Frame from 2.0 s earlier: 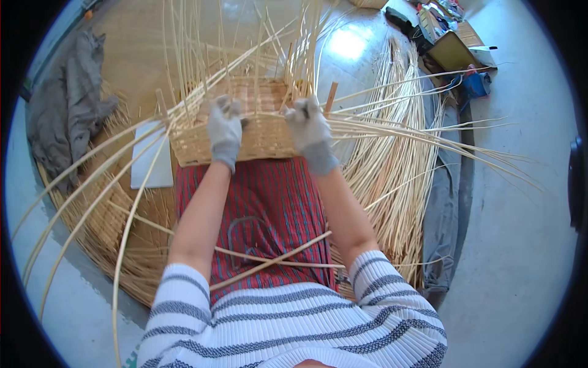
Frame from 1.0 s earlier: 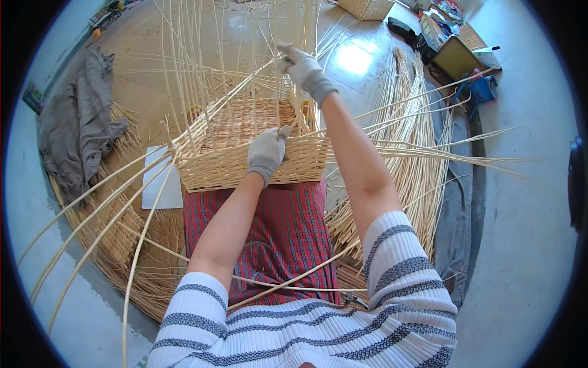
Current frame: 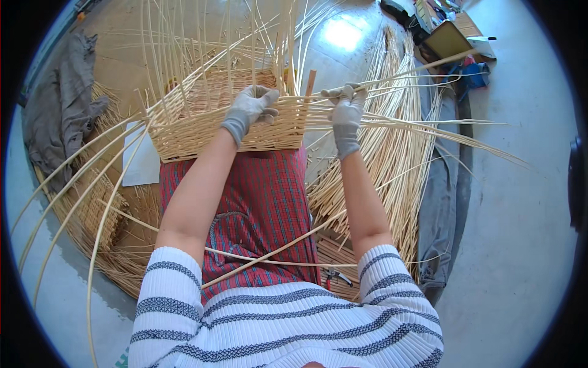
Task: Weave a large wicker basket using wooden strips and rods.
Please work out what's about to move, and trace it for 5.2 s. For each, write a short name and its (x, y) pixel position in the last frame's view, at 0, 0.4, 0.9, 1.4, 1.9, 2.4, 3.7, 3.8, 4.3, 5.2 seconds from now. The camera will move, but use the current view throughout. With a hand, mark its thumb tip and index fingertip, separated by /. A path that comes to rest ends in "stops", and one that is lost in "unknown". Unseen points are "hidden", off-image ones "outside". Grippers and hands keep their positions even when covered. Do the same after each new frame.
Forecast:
rectangular wicker basket: (230, 115) (228, 113) (226, 114) (219, 109) (219, 109) (223, 110) (227, 108) (229, 107) (230, 108) (224, 104)
long pale wicker strip: (386, 78) (380, 114) (372, 116) hidden hidden hidden hidden hidden hidden hidden
long pale wicker strip: hidden hidden hidden hidden (126, 256) (115, 243) (183, 194) (174, 125) (189, 39) (211, 13)
left hand: (273, 89)/(273, 94) (266, 78)/(253, 75) (283, 112)/(281, 98) (129, 149)/(133, 147) (144, 154)/(141, 136) (133, 100)/(147, 91) (175, 124)/(158, 108) (177, 122)/(160, 107) (176, 118)/(161, 106) (199, 98)/(200, 109)
right hand: (346, 92)/(345, 91) (332, 102)/(325, 103) (320, 94)/(323, 94) (240, 158)/(236, 149) (136, 256)/(134, 235) (128, 244)/(132, 229) (163, 152)/(157, 149) (172, 115)/(167, 107) (188, 60)/(197, 29) (199, 41)/(201, 18)

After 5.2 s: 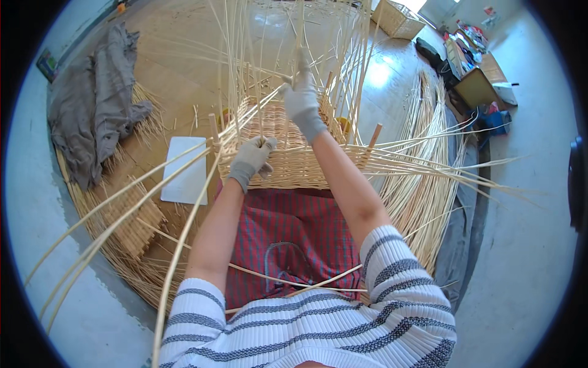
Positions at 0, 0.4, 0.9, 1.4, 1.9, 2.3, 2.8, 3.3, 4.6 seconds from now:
rectangular wicker basket: (289, 145) (289, 148) (292, 149) (290, 146) (295, 150) (303, 152) (297, 148) (307, 150) (305, 151)
long pale wicker strip: (301, 60) (378, 147) (405, 152) (327, 53) (440, 136) (435, 157) (393, 91) (444, 131) hidden
left hand: (273, 139)/(271, 149) (284, 145)/(270, 142) (258, 133)/(254, 127) (311, 136)/(307, 147) (319, 133)/(304, 133) (333, 126)/(326, 123) (347, 137)/(341, 147) (353, 164)/(369, 134) (226, 174)/(224, 169)
right hand: (286, 85)/(291, 62) (341, 133)/(325, 146) (366, 142)/(360, 143) (335, 72)/(336, 47) (387, 148)/(382, 146) (404, 153)/(411, 151) (394, 81)/(402, 64) (423, 142)/(431, 132) (296, 178)/(313, 157)

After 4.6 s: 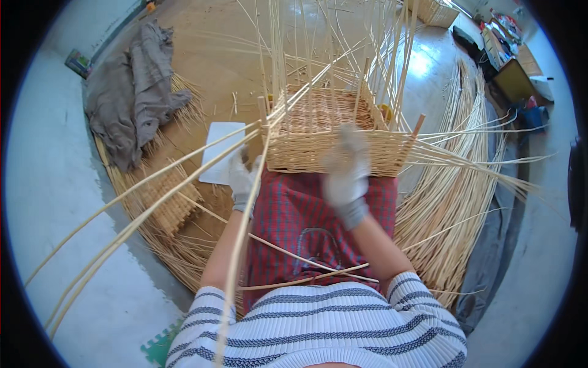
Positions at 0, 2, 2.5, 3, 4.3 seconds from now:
long pale wicker strip: hidden (372, 148) (342, 98) (409, 131) (461, 156)
left hand: (261, 155)/(258, 151) (277, 138)/(273, 124) (297, 127)/(291, 131) (303, 123)/(291, 132) (365, 118)/(360, 116)
right hand: (325, 158)/(340, 137) (340, 138)/(336, 138) (328, 108)/(332, 96) (366, 129)/(358, 133) (422, 137)/(424, 136)

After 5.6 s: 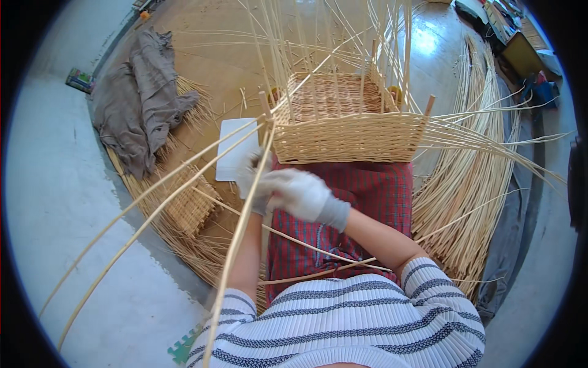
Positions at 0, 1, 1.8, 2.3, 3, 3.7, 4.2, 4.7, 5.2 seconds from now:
long pale wicker strip: (265, 230) (387, 110) (355, 53) (421, 114) (469, 100) (391, 55) (454, 57) hidden hidden
long pale wicker strip: hidden hidden hidden hidden hidden hidden hidden (213, 251) (385, 101)
left hand: (264, 151)/(261, 148) (284, 125)/(270, 113) (288, 121)/(269, 110) (327, 116)/(324, 116) (331, 109)/(318, 114) (362, 103)/(355, 116) (394, 129)/(404, 102) (371, 181)/(374, 162) (299, 154)/(298, 145)
right hand: (271, 201)/(260, 184) (359, 115)/(354, 116) (333, 81)/(336, 61) (374, 105)/(375, 102) (388, 113)/(381, 113) (393, 68)/(395, 42) (446, 75)/(457, 68) (307, 158)/(300, 121) (369, 94)/(373, 88)

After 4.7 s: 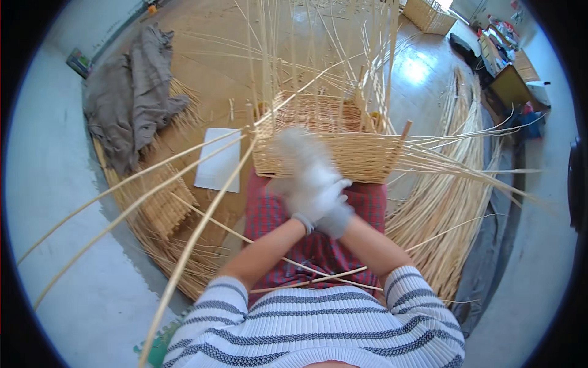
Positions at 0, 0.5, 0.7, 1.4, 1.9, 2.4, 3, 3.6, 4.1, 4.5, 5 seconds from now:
long pale wicker strip: (188, 248) (364, 124) (397, 108) (404, 138) (418, 142) (424, 141) (344, 48) (398, 73) (444, 144) hidden hidden
long pale wicker strip: (124, 214) (124, 214) (124, 214) (124, 214) (124, 214) (124, 214) (124, 214) (124, 214) (124, 214) (206, 235) (340, 102)
left hand: (345, 199)/(349, 181) (278, 167)/(279, 158) (286, 129)/(282, 128) (298, 128)/(292, 129) (272, 141)/(257, 129) (261, 141)/(253, 134) (324, 124)/(326, 131) (366, 131)/(363, 133) (352, 135)/(350, 123) (237, 158)/(237, 154) (226, 107)/(250, 110)
right hand: (286, 170)/(282, 134) (351, 116)/(356, 111) (352, 120)/(357, 114) (366, 127)/(362, 123) (386, 135)/(385, 133) (381, 138)/(380, 135) (346, 82)/(347, 61) (396, 94)/(404, 80) (376, 143)/(374, 123) (229, 202)/(225, 193) (329, 115)/(318, 119)

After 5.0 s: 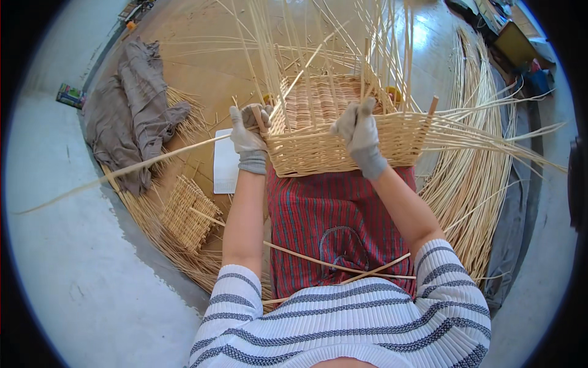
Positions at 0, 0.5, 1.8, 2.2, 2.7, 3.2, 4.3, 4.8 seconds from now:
long pale wicker strip: (366, 97) (399, 124) (325, 40) (458, 118) (389, 28) (491, 116) hidden hidden
long pale wicker strip: (133, 167) (133, 167) (133, 167) (133, 167) (133, 167) (133, 167) (133, 167) (175, 201)
left hand: (228, 112)/(255, 110) (292, 135)/(272, 125) (322, 114)/(319, 123) (315, 116)/(306, 104) (357, 104)/(353, 119) (396, 99)/(393, 98) (428, 76)/(423, 52) (231, 132)/(218, 127)
right hand: (346, 104)/(335, 111) (343, 117)/(340, 111) (322, 71)/(316, 47) (403, 114)/(398, 111) (384, 50)/(378, 34) (459, 99)/(461, 93) (410, 109)/(423, 112) (362, 106)/(366, 84)

